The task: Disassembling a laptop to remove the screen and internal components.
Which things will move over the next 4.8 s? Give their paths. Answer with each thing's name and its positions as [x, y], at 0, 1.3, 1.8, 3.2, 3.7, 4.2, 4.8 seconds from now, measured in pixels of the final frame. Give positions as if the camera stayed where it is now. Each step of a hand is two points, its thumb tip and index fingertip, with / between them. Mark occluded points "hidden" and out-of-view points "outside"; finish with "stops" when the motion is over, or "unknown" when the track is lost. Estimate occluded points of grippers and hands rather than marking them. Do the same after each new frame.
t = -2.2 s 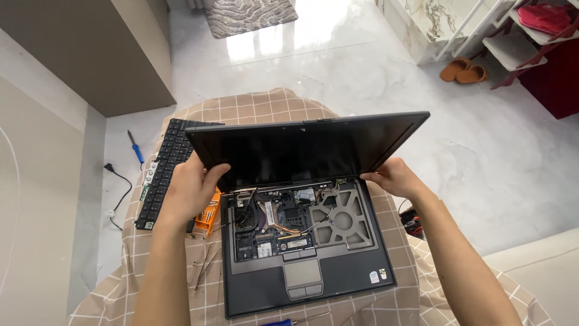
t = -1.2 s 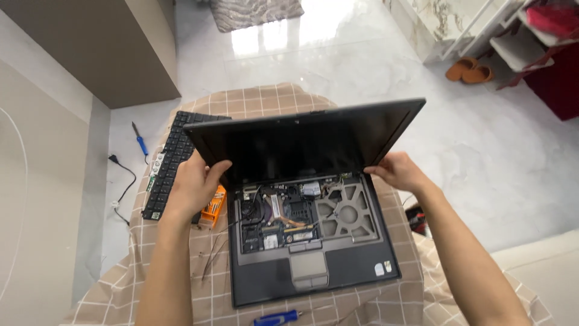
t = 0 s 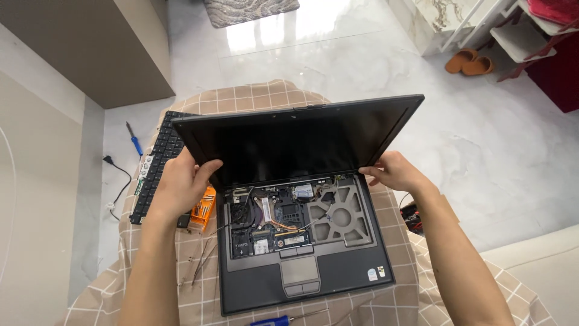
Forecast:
black Dell laptop screen: [293, 145] [291, 147] [292, 122] stops
open laptop base: [302, 240] [302, 240] [302, 240] [298, 245] [317, 268] [310, 266] [307, 249]
left hand: [211, 163]/[205, 153] [212, 167]/[204, 159] [213, 167]/[201, 155] [220, 202]/[214, 194] [207, 212]/[215, 208] [139, 273]/[189, 248] [132, 259]/[180, 239]
right hand: [366, 170]/[360, 164] [367, 169]/[363, 164] [369, 155]/[367, 147] [348, 190]/[359, 193] [439, 256]/[431, 234] [456, 318]/[427, 252] [447, 287]/[438, 241]

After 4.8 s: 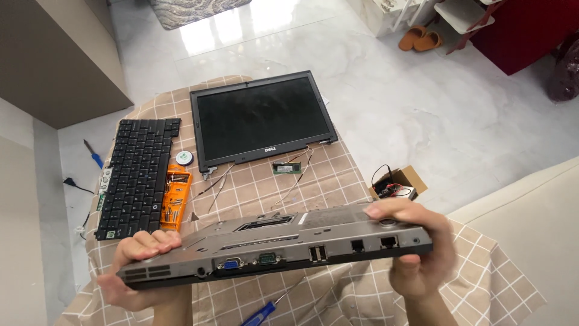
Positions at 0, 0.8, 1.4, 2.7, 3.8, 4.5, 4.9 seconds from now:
open laptop base: [276, 243] [290, 225] [293, 225] [282, 255] [297, 236] [283, 258] [294, 248]
left hand: [99, 283]/[151, 254] [161, 265]/[201, 232] [175, 247]/[199, 224] [241, 279]/[226, 264] [244, 237]/[239, 216] [238, 280]/[211, 244] [224, 285]/[202, 258]
right hand: [410, 257]/[400, 215] [424, 206]/[409, 183] [221, 236]/[218, 198] [383, 269]/[388, 225] [393, 237]/[346, 180] [386, 221]/[375, 181] [329, 221]/[352, 203]

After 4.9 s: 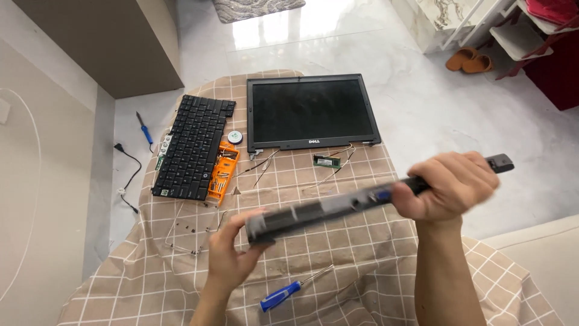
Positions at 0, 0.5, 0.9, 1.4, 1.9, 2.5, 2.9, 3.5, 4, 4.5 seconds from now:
open laptop base: [366, 201] [330, 210] stops
left hand: [275, 242]/[262, 212] [254, 186]/[260, 190] [258, 183]/[255, 196] [289, 166]/[287, 159] [292, 163]/[289, 162] [293, 162]/[287, 162] [323, 173]/[316, 154] [354, 170]/[348, 153] [363, 161]/[355, 153] [372, 182]/[353, 155]
right hand: [398, 186]/[411, 180] [325, 137]/[345, 160] [301, 181]/[302, 156] [303, 163]/[306, 157] [304, 166]/[305, 160] [372, 160]/[387, 154] [373, 163]/[388, 164] [359, 164]/[382, 146] [358, 159]/[374, 152] [360, 169]/[374, 155]

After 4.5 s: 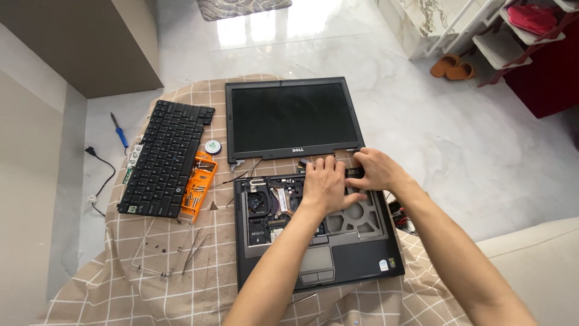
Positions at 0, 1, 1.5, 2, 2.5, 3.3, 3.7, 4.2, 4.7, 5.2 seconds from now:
open laptop base: [315, 230] [318, 233] [316, 237] [315, 237] [317, 236] [317, 236] [318, 246] [329, 227] [327, 235] [327, 239]
left hand: [359, 198]/[339, 169] [346, 177]/[338, 161] [305, 188]/[293, 165] [276, 190]/[264, 162] [245, 189]/[228, 143] [271, 249]/[232, 214] [254, 249]/[227, 221] [223, 227]/[233, 222] [206, 249]/[228, 236] [193, 268]/[224, 234]
right hand: [347, 183]/[361, 168] [348, 171]/[361, 175] [304, 181]/[307, 177] [295, 184]/[300, 178] [249, 216]/[259, 177] [246, 205]/[254, 174] [225, 186]/[262, 188] [206, 214]/[255, 189] [207, 243]/[238, 225] [243, 252]/[262, 233]

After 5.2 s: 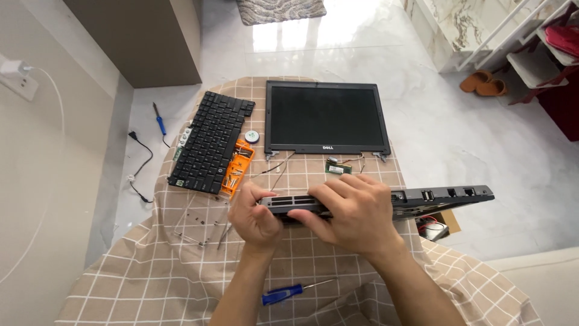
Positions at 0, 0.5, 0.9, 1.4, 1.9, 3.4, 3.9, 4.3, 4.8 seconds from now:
open laptop base: [369, 204] [365, 208] [362, 205] [365, 200] [360, 196] [361, 201] [364, 186] [345, 200] [312, 235]
left hand: [259, 213]/[275, 197] [246, 205]/[267, 202] [245, 205]/[267, 202] [245, 214]/[259, 212] [251, 206]/[265, 205] [273, 232]/[267, 220] [291, 249]/[284, 211] [339, 305]/[346, 289] [367, 323]/[345, 295]
right hand: [297, 208]/[313, 195] [352, 202]/[381, 193] [365, 213]/[378, 190] [487, 199]/[476, 180] [471, 198]/[449, 171] [443, 195]/[423, 186] [450, 192]/[419, 190] [400, 182]/[394, 178] [365, 209]/[361, 217]

